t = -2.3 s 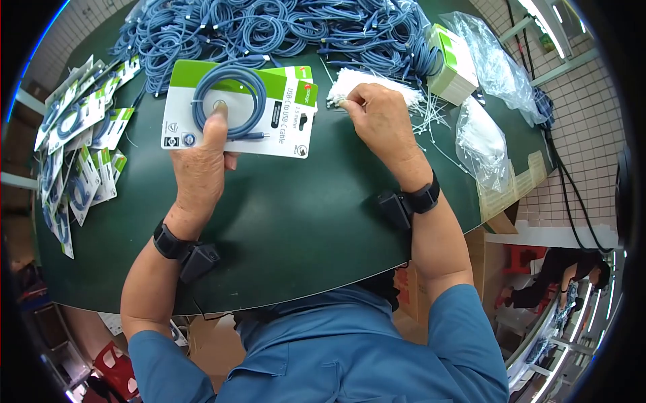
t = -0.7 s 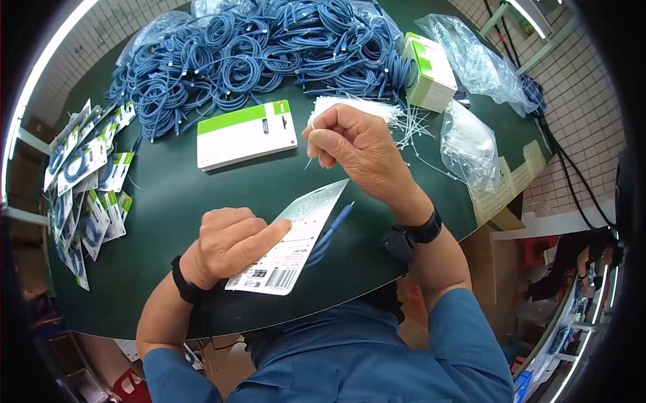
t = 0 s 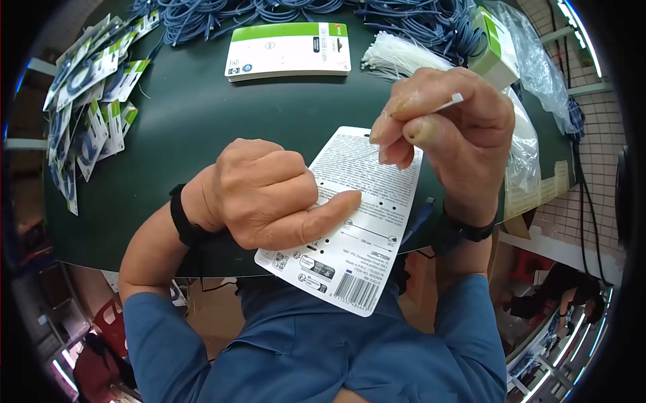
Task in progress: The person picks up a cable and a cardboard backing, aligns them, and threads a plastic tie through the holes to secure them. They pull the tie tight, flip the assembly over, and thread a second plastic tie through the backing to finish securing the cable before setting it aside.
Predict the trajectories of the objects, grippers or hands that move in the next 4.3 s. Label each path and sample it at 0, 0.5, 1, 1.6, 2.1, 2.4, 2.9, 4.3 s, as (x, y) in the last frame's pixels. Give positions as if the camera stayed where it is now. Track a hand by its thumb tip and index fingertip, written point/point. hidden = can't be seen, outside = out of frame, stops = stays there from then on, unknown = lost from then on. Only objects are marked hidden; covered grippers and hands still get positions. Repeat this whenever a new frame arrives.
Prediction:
green and white backing card: (348, 220) (344, 221) (343, 223) (342, 225) (342, 226) (342, 224) (344, 206) (330, 29)
coiled blue cable: (416, 224) (415, 224) (416, 225) hidden hidden hidden (423, 206) (329, 27)
white zip tie: (429, 113) (410, 114) (396, 128) (378, 127) (368, 134) (347, 172) hidden (327, 114)
right hand: (412, 116)/(401, 106) (403, 111)/(394, 94) (388, 125)/(378, 111) (372, 124)/(365, 110) (362, 136)/(357, 121) (348, 179)/(341, 169) (376, 116)/(367, 84) (332, 105)/(330, 100)

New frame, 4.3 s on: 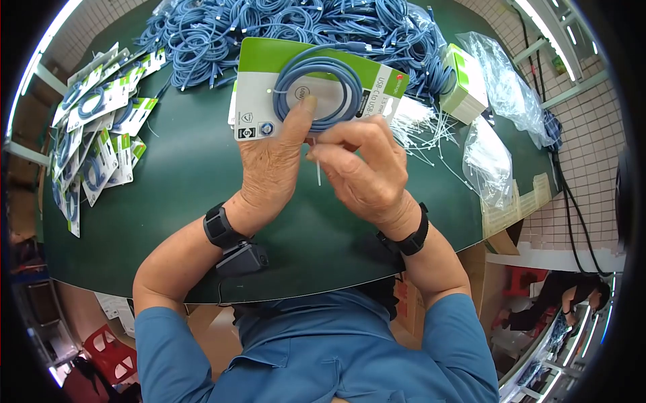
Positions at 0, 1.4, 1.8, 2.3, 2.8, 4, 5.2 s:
green and white backing card: (318, 93) (319, 90) (316, 89) (317, 92) (333, 109) (317, 96) (316, 98)
coiled blue cable: (317, 92) (321, 86) (318, 86) (318, 89) (337, 110) (329, 102) (328, 103)
white zip tie: (316, 161) (314, 170) (313, 176) (315, 177) (346, 116) (336, 152) (333, 155)
left hand: (309, 101)/(298, 89) (309, 90)/(298, 71) (304, 94)/(296, 75) (303, 95)/(296, 76) (324, 119)/(322, 106) stops
right hand: (320, 153)/(318, 151) (322, 159)/(321, 155) (315, 168)/(314, 167) (312, 167)/(318, 166) (344, 123)/(350, 116) (341, 145)/(344, 143) (335, 143)/(336, 142)

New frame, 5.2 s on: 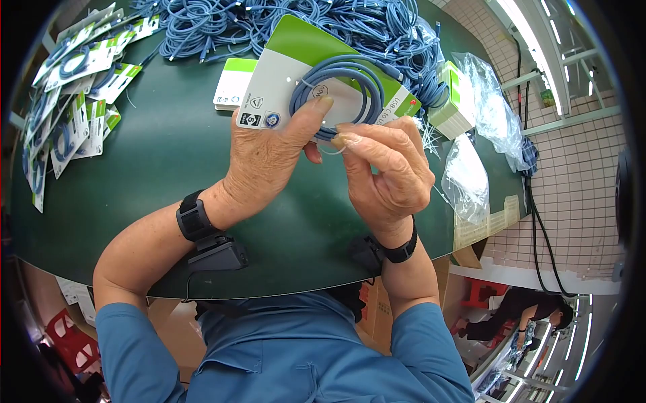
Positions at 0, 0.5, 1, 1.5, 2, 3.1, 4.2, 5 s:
green and white backing card: (325, 89) (324, 88) (324, 88) (324, 88) (324, 89) (330, 99) (357, 136) (350, 159)
coiled blue cable: (336, 97) (335, 96) (335, 97) (335, 97) (335, 98) (335, 103) (353, 145) (349, 167)
white zip tie: (335, 152) (333, 153) (333, 156) (330, 156) (330, 157) (322, 145) (306, 173) (357, 133)
right hand: (337, 140)/(344, 139) (334, 143)/(341, 142) (333, 144)/(340, 141) (331, 145)/(337, 142) (332, 143)/(337, 143) (332, 141)/(332, 126) (363, 175)/(352, 162) (367, 114)/(363, 121)

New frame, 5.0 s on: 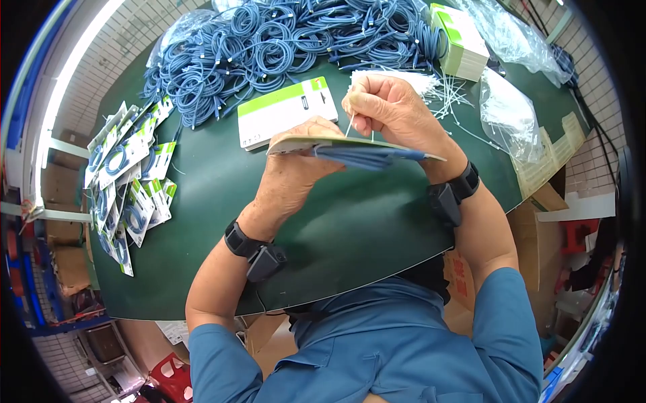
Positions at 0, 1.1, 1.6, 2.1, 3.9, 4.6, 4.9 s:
green and white backing card: (353, 150) (319, 111) (318, 142) (312, 144) (327, 154) (351, 177) (352, 176)
coiled blue cable: (355, 158) (310, 112) (309, 150) (313, 148) (321, 163) (346, 182) (347, 182)
white zip tie: (350, 125) (314, 133) (313, 160) (313, 158) (313, 142) (343, 155) (344, 154)
left hand: (348, 150)/(338, 135) (280, 98)/(246, 63) (302, 155)/(296, 133) (299, 148)/(297, 139) (303, 160)/(300, 153) (327, 177)/(327, 173) (329, 178)/(327, 174)
right hand: (348, 104)/(352, 110) (352, 99)/(352, 82) (331, 136)/(326, 120) (328, 137)/(326, 126) (373, 109)/(385, 110) (358, 93)/(355, 89) (355, 97)/(348, 93)

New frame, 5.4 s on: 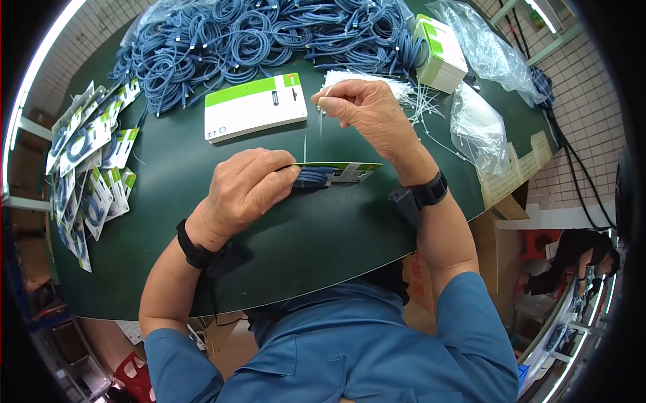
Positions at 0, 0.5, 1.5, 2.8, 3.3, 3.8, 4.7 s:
green and white backing card: (315, 172) (316, 173) (317, 169) (313, 169) (299, 178) stops
coiled blue cable: (309, 178) (310, 178) (312, 175) (307, 177) (294, 179) stops
white zip tie: (305, 151) (305, 154) hidden (306, 188) (304, 198) (305, 195) (310, 200)
white zip tie: (322, 107) (310, 125) (304, 145) (307, 147) (292, 135) (283, 141) (289, 141)
left hand: (290, 176)/(290, 170) (294, 179)/(294, 171) (293, 174)/(293, 167) (286, 172)/(289, 165) (280, 165)/(280, 150) (278, 164)/(279, 151) (285, 165)/(282, 156)
right hand: (322, 104)/(317, 105) (305, 122)/(309, 125) (298, 133)/(302, 134) (301, 131)/(294, 132) (298, 144)/(295, 132) (288, 143)/(289, 139) (288, 129)/(289, 125)

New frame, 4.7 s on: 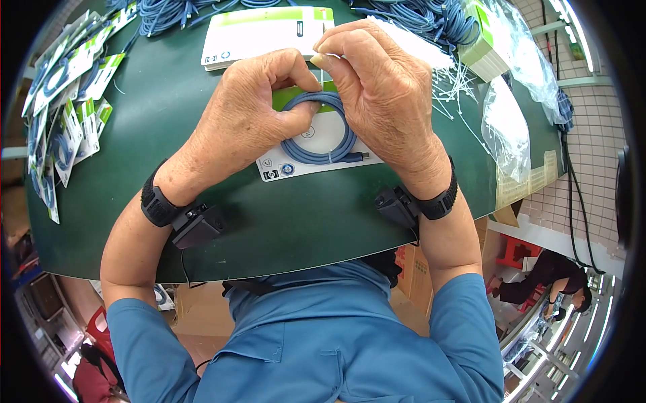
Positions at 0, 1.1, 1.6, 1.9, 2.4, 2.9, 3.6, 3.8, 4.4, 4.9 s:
green and white backing card: (323, 129) (314, 130) (313, 125) (300, 116) (299, 113) (301, 115) (301, 115) (300, 116) (304, 119) (309, 121)
coiled blue cable: (318, 128) (310, 129) (308, 125) (297, 116) (295, 115) (296, 116) (295, 118) (294, 119) (294, 122) (299, 122)
white zip tie: (330, 158) (322, 158) (320, 155) (313, 149) (310, 149) (309, 150) (309, 151) (309, 151) (310, 152) (315, 155)
white zip tie: (322, 75) (335, 105) (325, 95) (322, 84) (317, 84) (314, 83) stops
left hand: (305, 107)/(304, 95) (295, 106)/(307, 87) (293, 102)/(317, 86) (287, 89)/(307, 71) (284, 91)/(304, 74) (285, 93)/(305, 75) (284, 93)/(304, 75) (283, 94)/(303, 75) (291, 99)/(305, 79) (292, 97)/(309, 79)
right hand: (324, 59)/(328, 53) (326, 98)/(308, 84) (334, 112)/(312, 94) (327, 102)/(317, 98) (330, 114)/(319, 111) (320, 109)/(326, 109) (322, 104)/(326, 109) (323, 105)/(324, 110) (313, 104)/(291, 96) (324, 108)/(291, 94)

